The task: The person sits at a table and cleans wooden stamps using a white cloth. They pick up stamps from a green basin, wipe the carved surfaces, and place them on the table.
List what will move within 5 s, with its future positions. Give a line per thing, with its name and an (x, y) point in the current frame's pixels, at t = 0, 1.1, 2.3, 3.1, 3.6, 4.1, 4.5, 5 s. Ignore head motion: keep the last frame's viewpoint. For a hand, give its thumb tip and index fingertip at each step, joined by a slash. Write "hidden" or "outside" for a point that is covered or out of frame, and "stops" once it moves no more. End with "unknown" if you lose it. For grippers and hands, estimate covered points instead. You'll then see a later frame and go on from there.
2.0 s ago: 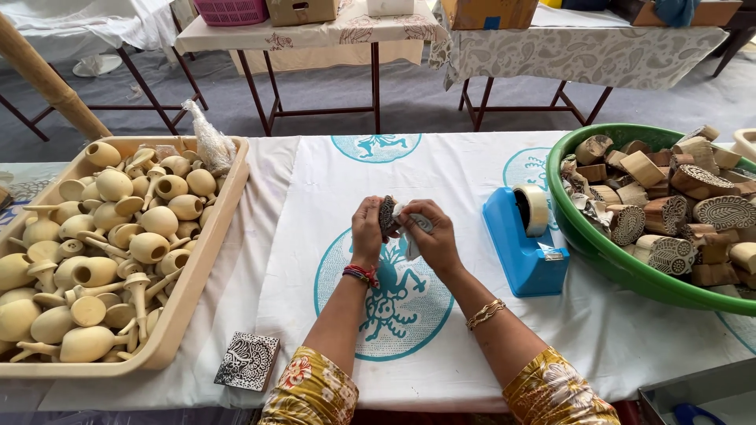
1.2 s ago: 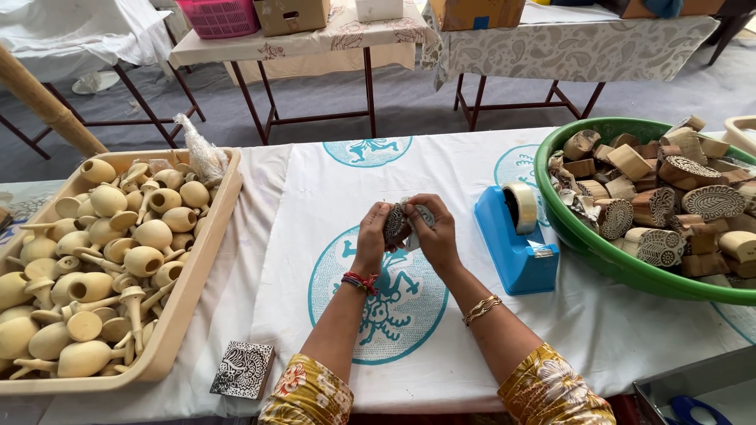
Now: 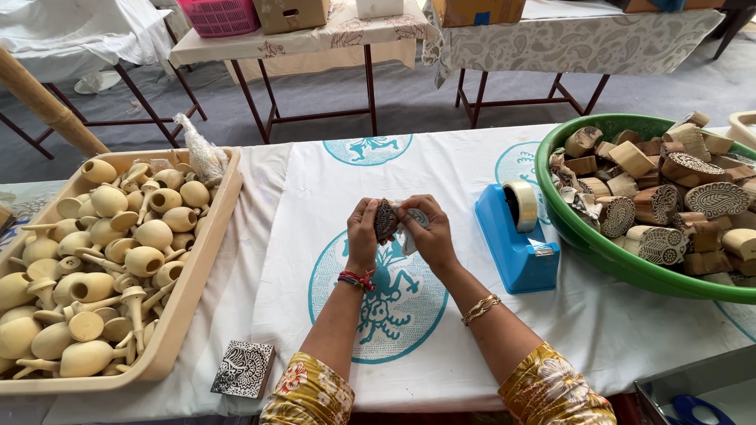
small white wiping cloth: (411, 223) (420, 220) (404, 218) (417, 217) (392, 222) (403, 225) (423, 219) (412, 222)
left hand: (372, 201)/(384, 207) (411, 218)/(395, 203) (375, 200)/(394, 199) (375, 199)/(404, 202) (361, 198)/(392, 198) (361, 199)/(375, 187) (390, 201)/(406, 210) (377, 199)/(392, 209)
right hand: (400, 212)/(399, 211) (409, 205)/(407, 200) (396, 215)/(395, 211) (406, 206)/(406, 204) (387, 226)/(387, 222) (392, 222)/(393, 217) (414, 205)/(412, 202) (401, 217)/(398, 211)

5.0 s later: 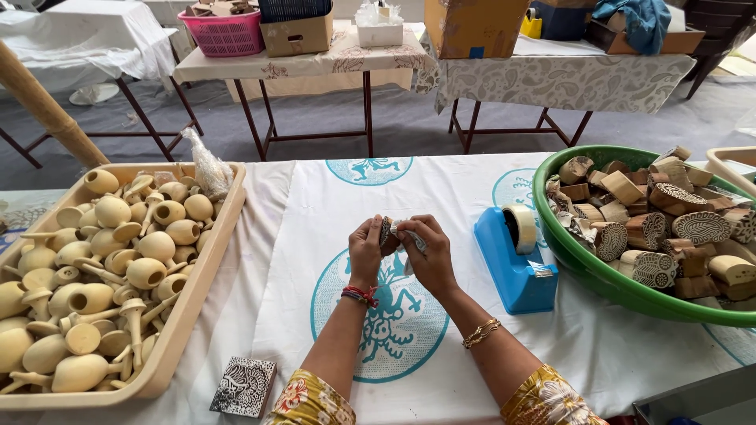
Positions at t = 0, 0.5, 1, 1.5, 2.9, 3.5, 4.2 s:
dark carved wooden stamp: (387, 235) (385, 234) (383, 234) (386, 235) (384, 236) (391, 238) (364, 234)
small white wiping cloth: (410, 240) (409, 239) (406, 240) (410, 238) (407, 243) (412, 240) (388, 248)
left hand: (375, 216)/(390, 226) (372, 215)/(388, 225) (370, 216)/(385, 227) (374, 217)/(389, 228) (369, 221)/(381, 216) (377, 219)/(388, 217) (360, 218)/(356, 219)
right hand: (400, 234)/(397, 228) (397, 234)/(396, 229) (394, 235)/(393, 230) (398, 234)/(397, 229) (400, 232)/(400, 229) (404, 230)/(405, 227) (371, 253)/(378, 248)

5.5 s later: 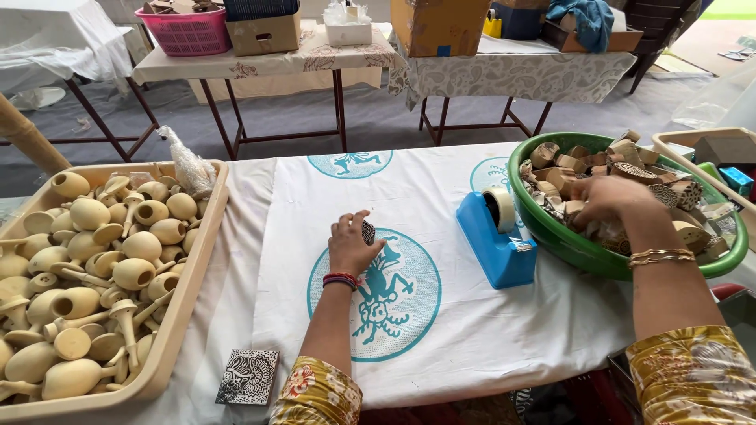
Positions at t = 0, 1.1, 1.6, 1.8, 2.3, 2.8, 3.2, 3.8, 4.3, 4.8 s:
dark carved wooden stamp: (366, 233) (331, 235) stops
light oval carved wooden stamp: hidden (348, 214) (356, 220) (382, 234) (374, 229) (368, 222) stops
small white wiping cloth: (602, 228) (400, 233) (369, 235) (391, 219) (382, 224) (374, 231) (381, 231) (379, 229) (380, 230) (383, 224)
left hand: (383, 243)/(365, 212) (328, 199)/(344, 206) (334, 208)/(355, 209) (365, 210)/(382, 223) (360, 210)/(380, 215) (350, 210)/(370, 212) (335, 206)/(354, 206) (336, 207)/(356, 207) stops
right hand: (577, 224)/(576, 204) (393, 209)/(387, 213) (361, 240)/(359, 230) (387, 219)/(383, 208) (378, 227)/(374, 217) (374, 232)/(366, 223) (372, 231)/(367, 222) (368, 234)/(365, 220) (370, 235)/(365, 224) (374, 227)/(369, 216)

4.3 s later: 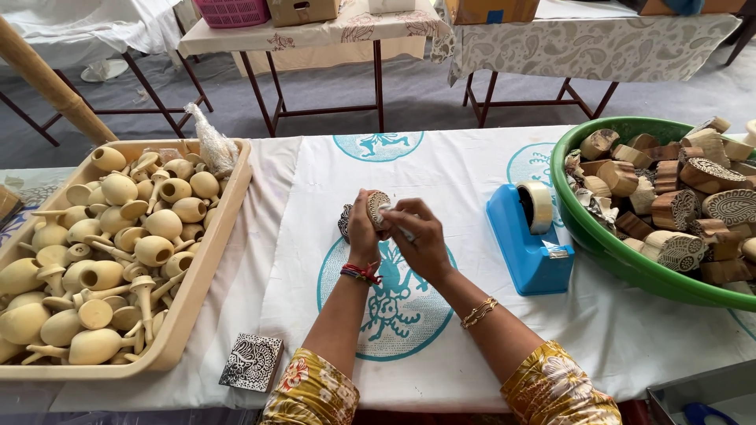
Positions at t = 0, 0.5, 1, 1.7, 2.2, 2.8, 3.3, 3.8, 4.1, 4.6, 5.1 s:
light oval carved wooden stamp: (378, 211) (381, 212) (392, 217) (381, 213) (394, 218) (401, 224) (382, 214) (385, 213) (380, 215) (384, 214) (404, 224)
small white wiping cloth: (397, 222) (401, 216) (411, 212) (403, 229) (418, 218) (422, 219) (408, 221) (397, 227) (407, 221) (400, 225) (422, 213)
left hand: (358, 191)/(379, 193) (359, 192)/(381, 191) (372, 196)/(393, 197) (359, 195)/(381, 195) (375, 197)/(396, 198) (387, 200)/(406, 209) (363, 195)/(382, 195) (368, 197)/(388, 199) (363, 199)/(380, 196) (367, 197)/(387, 200) (389, 201)/(408, 209)
right hand: (385, 226)/(381, 214) (390, 218)/(385, 206) (397, 209)/(400, 197) (386, 226)/(384, 217) (405, 212)/(405, 203) (407, 210)/(406, 203) (396, 219)/(391, 210) (387, 231)/(381, 218) (392, 220)/(389, 211) (386, 228)/(381, 218) (407, 209)/(404, 200)

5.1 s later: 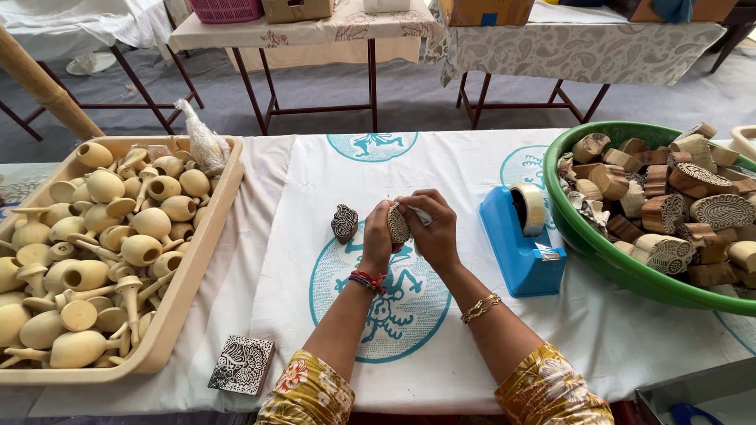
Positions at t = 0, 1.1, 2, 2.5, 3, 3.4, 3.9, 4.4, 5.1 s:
light oval carved wooden stamp: (397, 224) (385, 216) (386, 203) (381, 212) (380, 212) (385, 212) (394, 216) (382, 214) (387, 215)
left hand: (382, 201)/(401, 209) (365, 195)/(385, 197) (374, 192)/(383, 184) (375, 194)/(379, 192) (372, 194)/(378, 194) (375, 193)/(382, 192) (387, 196)/(392, 195) (365, 193)/(382, 201) (375, 194)/(387, 201)

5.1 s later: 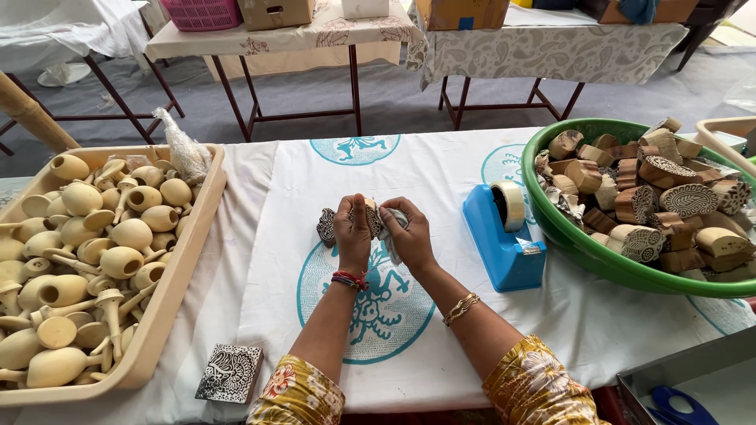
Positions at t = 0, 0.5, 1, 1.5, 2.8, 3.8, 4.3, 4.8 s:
left hand: (357, 199)/(370, 205) (360, 196)/(375, 206) (355, 198)/(370, 196) (344, 199)/(363, 201) (351, 198)/(371, 203) (345, 201)/(365, 203) (343, 205)/(362, 207) (365, 202)/(362, 191)
right hand: (381, 210)/(379, 212) (385, 207)/(383, 205) (388, 207)/(387, 203) (370, 230)/(373, 199) (374, 224)/(368, 213) (377, 223)/(374, 218) (377, 224)/(374, 219) (383, 212)/(383, 208)

